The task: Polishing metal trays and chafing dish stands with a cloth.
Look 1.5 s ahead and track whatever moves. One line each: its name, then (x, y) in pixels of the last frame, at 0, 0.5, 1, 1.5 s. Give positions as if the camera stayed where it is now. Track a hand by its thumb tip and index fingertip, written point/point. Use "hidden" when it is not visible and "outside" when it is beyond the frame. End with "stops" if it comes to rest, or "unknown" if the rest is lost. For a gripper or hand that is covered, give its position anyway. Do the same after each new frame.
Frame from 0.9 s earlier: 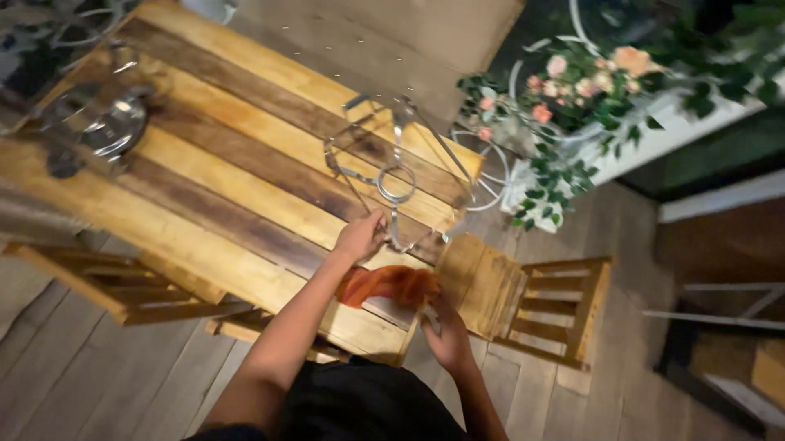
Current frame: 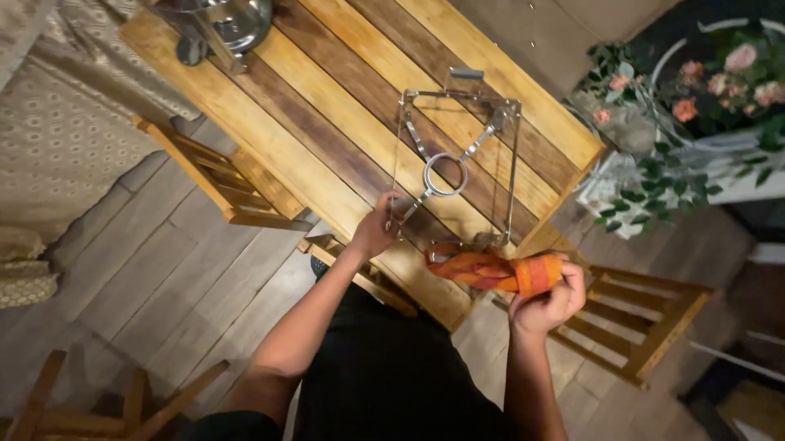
metal chafing dish stand: (449, 175) (426, 165) (403, 181) (418, 205)
orange cloth: (497, 272) (486, 288) (410, 263) (415, 285)
left hand: (395, 224)/(397, 195) (358, 195)/(375, 169) (354, 232)/(355, 215) (394, 267)/(374, 246)
right hand: (555, 279)/(550, 273) (533, 288)/(529, 274) (427, 250)/(423, 230) (428, 275)/(434, 265)

